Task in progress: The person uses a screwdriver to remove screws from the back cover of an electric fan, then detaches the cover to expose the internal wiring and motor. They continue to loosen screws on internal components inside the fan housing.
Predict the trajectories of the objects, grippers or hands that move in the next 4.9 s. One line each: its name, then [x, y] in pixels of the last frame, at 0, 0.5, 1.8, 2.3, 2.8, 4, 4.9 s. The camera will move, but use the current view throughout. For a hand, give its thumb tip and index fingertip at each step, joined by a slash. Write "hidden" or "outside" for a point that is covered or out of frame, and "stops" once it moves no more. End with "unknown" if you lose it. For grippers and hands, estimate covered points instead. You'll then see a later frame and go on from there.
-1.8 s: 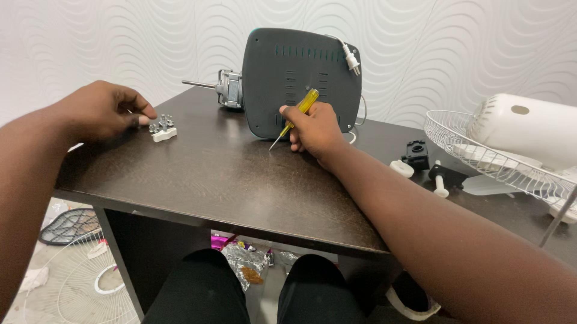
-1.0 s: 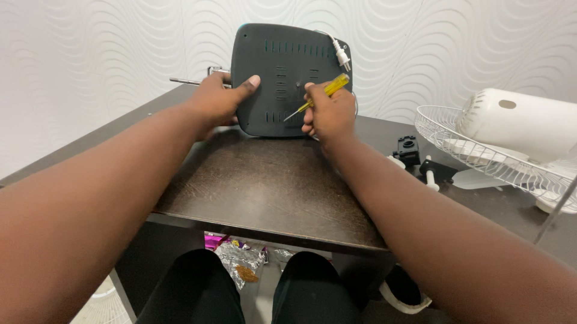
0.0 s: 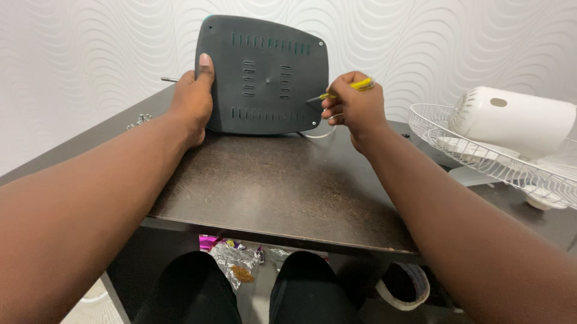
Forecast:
yellow screwdriver: [339, 91] [332, 111] [331, 113] [330, 115] [328, 126] [328, 114] [333, 109]
small silver screw: [314, 123] [314, 123] [306, 119] [305, 120] [305, 120] stops
left hand: [204, 57]/[217, 77] [198, 50]/[208, 75] [201, 42]/[219, 76] [205, 43]/[218, 79] [203, 42]/[216, 76] [197, 41]/[213, 75] [196, 42]/[213, 75]
right hand: [333, 85]/[333, 88] [322, 109]/[326, 109] [324, 99]/[326, 123] [312, 116]/[320, 122] [313, 135]/[309, 131] [314, 121]/[313, 118] [322, 114]/[326, 110]

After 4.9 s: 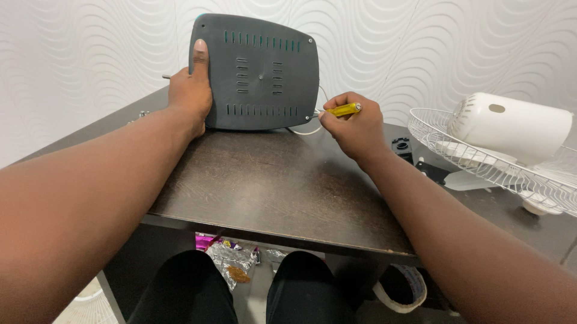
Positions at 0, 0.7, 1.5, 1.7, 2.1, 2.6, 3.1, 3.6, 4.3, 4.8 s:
yellow screwdriver: [334, 112] [330, 118] [317, 120] [320, 119] [320, 120] [318, 120] [316, 121] [316, 123] [314, 120] [282, 105]
small silver screw: [307, 118] [307, 118] hidden hidden hidden hidden hidden hidden hidden [256, 110]
left hand: [198, 42]/[215, 76] [198, 41]/[214, 72] [203, 43]/[217, 77] [202, 43]/[214, 76] [201, 44]/[215, 76] [200, 43]/[216, 76] [202, 44]/[216, 79] [203, 46]/[215, 79] [202, 44]/[216, 79] [216, 48]/[182, 45]
right hand: [323, 117]/[327, 113] [319, 122]/[314, 124] [306, 127]/[315, 119] [307, 123]/[321, 120] [309, 122]/[321, 121] [306, 124]/[315, 117] [307, 126]/[314, 119] [307, 130]/[314, 122] [307, 125]/[309, 117] [258, 111]/[266, 102]

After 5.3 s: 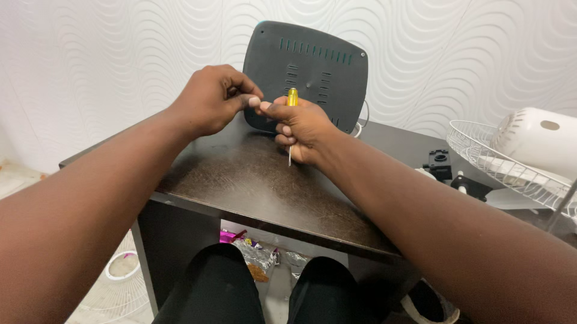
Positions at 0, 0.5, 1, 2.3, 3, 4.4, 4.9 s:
small silver screw: [260, 104] [186, 103] [179, 116] [177, 123] stops
left hand: [258, 101]/[258, 98] [185, 105]/[181, 100] [178, 115]/[177, 113] [179, 118]/[170, 112] [177, 119]/[169, 110] [193, 112]/[188, 109] [194, 120]/[191, 114]
right hand: [267, 107]/[277, 105] [261, 109]/[265, 111] stops

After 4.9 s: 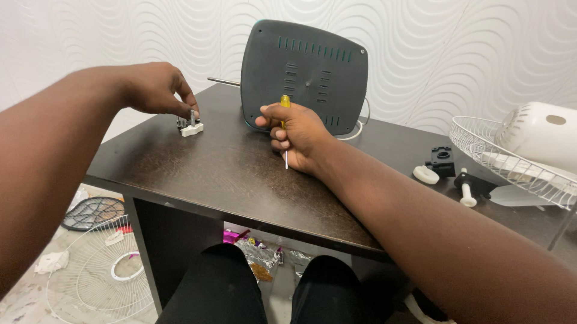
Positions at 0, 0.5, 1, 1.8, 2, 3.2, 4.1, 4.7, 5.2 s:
yellow screwdriver: [285, 129] [285, 129] [285, 129] [286, 129] [287, 129] [285, 129] [285, 130] [319, 121] [377, 108]
left hand: [193, 119]/[190, 114] [189, 120]/[191, 118] [190, 117]/[193, 117] [189, 127]/[184, 123] [190, 125]/[186, 119] [198, 112]/[192, 109] [171, 122]/[170, 105] [172, 125]/[170, 109] [174, 109]/[169, 97]
right hand: [265, 109]/[268, 112] [265, 108]/[269, 111] [266, 107]/[268, 111] [266, 108]/[269, 111] [267, 108]/[269, 111] [266, 109]/[271, 112] [266, 110]/[268, 113] [318, 83]/[312, 99] [378, 82]/[369, 98]

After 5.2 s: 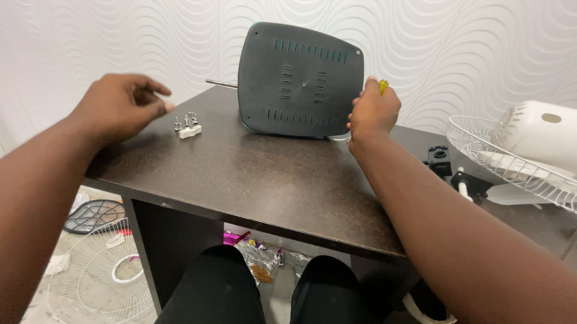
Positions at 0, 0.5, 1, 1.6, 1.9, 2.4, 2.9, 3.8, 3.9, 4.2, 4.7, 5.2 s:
yellow screwdriver: [371, 105] [368, 117] [362, 118] [392, 63] [390, 60] [388, 59] [386, 62] [387, 53] [387, 51] [386, 49] [385, 45] [385, 43]
left hand: [171, 109]/[166, 97] [260, 62]/[234, 71] [236, 44]/[234, 75] [245, 44]/[237, 74] [240, 45]/[240, 78] [240, 46]/[241, 78] [240, 46]/[241, 80] [242, 44]/[242, 87] [242, 44]/[244, 89] stops
right hand: [373, 80]/[364, 95] [369, 91]/[360, 101] [373, 87]/[362, 102] [387, 45]/[399, 58] [383, 46]/[389, 58] [379, 48]/[385, 58] [378, 55]/[384, 58] [382, 35]/[385, 53] [380, 36]/[384, 63] [376, 37]/[384, 61] [374, 44]/[392, 44] [381, 54]/[376, 40]

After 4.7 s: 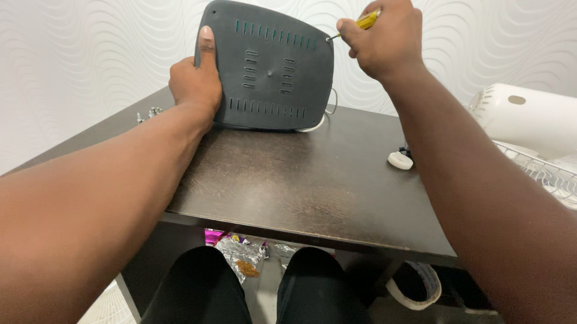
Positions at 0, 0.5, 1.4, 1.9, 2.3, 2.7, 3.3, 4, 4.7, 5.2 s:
yellow screwdriver: [357, 25] [357, 24] [369, 40] [361, 39] [361, 38] [354, 49] [351, 33] [340, 34] stops
right hand: [346, 25]/[364, 25] [354, 36]/[347, 21] [360, 31]/[360, 44] [348, 32]/[357, 32] [347, 33]/[355, 32] [346, 49]/[343, 40] [331, 35]/[342, 47] [330, 39]/[342, 41] stops

